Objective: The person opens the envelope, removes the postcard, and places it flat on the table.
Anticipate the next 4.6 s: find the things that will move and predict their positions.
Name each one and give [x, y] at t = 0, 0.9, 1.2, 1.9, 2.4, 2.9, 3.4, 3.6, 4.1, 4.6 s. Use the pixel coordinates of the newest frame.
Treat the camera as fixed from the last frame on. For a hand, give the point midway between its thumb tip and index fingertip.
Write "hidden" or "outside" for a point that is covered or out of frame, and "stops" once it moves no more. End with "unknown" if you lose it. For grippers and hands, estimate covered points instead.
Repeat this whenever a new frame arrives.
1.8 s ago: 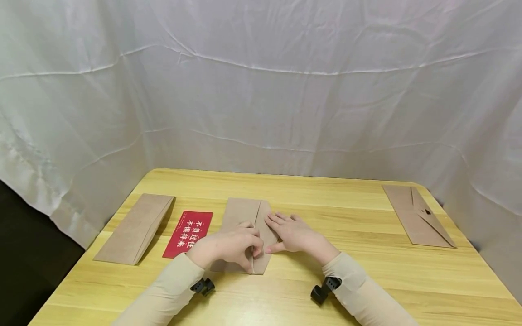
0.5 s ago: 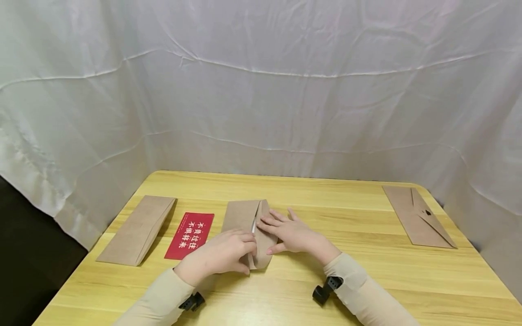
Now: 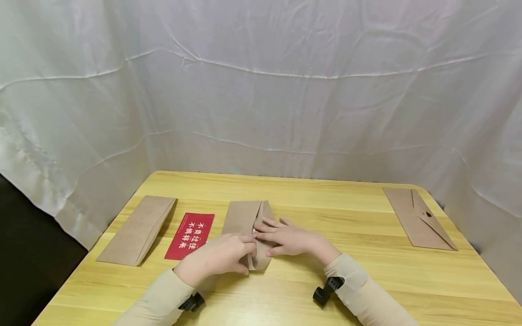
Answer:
white postcard with text: [254, 231] [255, 231] [256, 233] [259, 232] [263, 235] stops
right hand: [261, 243] [261, 243] [263, 242] [268, 237] [278, 238] [280, 235] [273, 217] [271, 211] stops

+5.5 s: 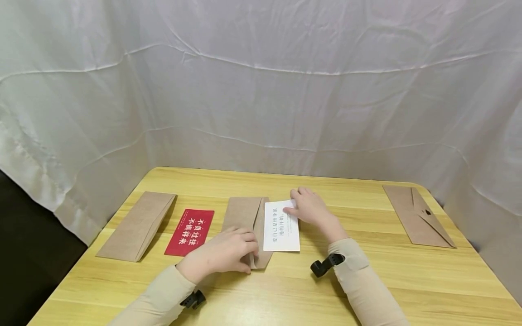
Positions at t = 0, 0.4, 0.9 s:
white postcard with text: [281, 225] [287, 222] [295, 219]
right hand: [289, 204] [295, 201] [303, 200]

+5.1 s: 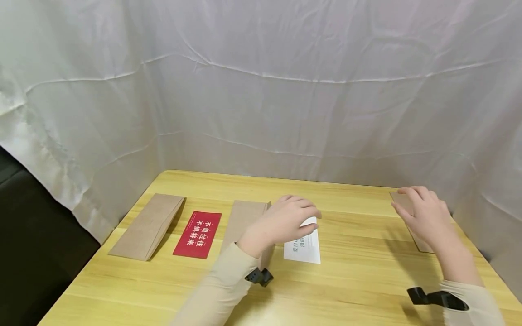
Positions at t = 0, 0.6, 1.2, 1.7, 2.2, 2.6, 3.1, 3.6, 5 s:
brown paper envelope with dark heart seal: [417, 224] [425, 220] [422, 220] [409, 220] [386, 221] [380, 221] [372, 229] [360, 239] [350, 244]
left hand: [320, 222] [366, 215] [389, 227] [389, 236] [382, 240] [379, 246] [368, 257] [352, 268] [343, 273]
right hand: [396, 197] [422, 206] [429, 229] [413, 230] [393, 231] [389, 233] [380, 243] [368, 258] [358, 264]

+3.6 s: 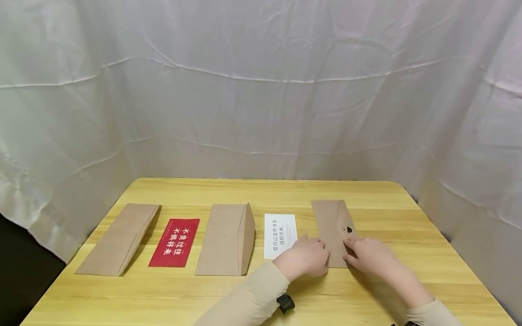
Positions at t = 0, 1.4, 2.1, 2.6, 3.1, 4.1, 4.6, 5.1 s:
brown paper envelope with dark heart seal: [336, 233] [327, 238] [327, 239] [325, 239] [326, 239] [331, 240] stops
right hand: [344, 250] [335, 257] [337, 247] [335, 248] [337, 244] [360, 235] [364, 241] [361, 241]

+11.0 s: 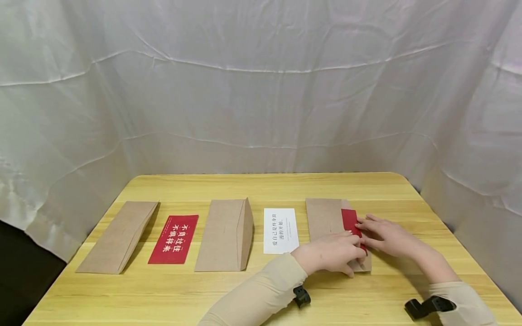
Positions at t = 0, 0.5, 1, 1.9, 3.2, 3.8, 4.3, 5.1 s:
red postcard with white characters: [352, 230] [352, 230] [353, 231] [356, 230] [356, 231] [357, 231] [361, 228] [379, 224]
right hand: [358, 233] [357, 234] [360, 236] [366, 231] [355, 213] [356, 215] [361, 209] [379, 204]

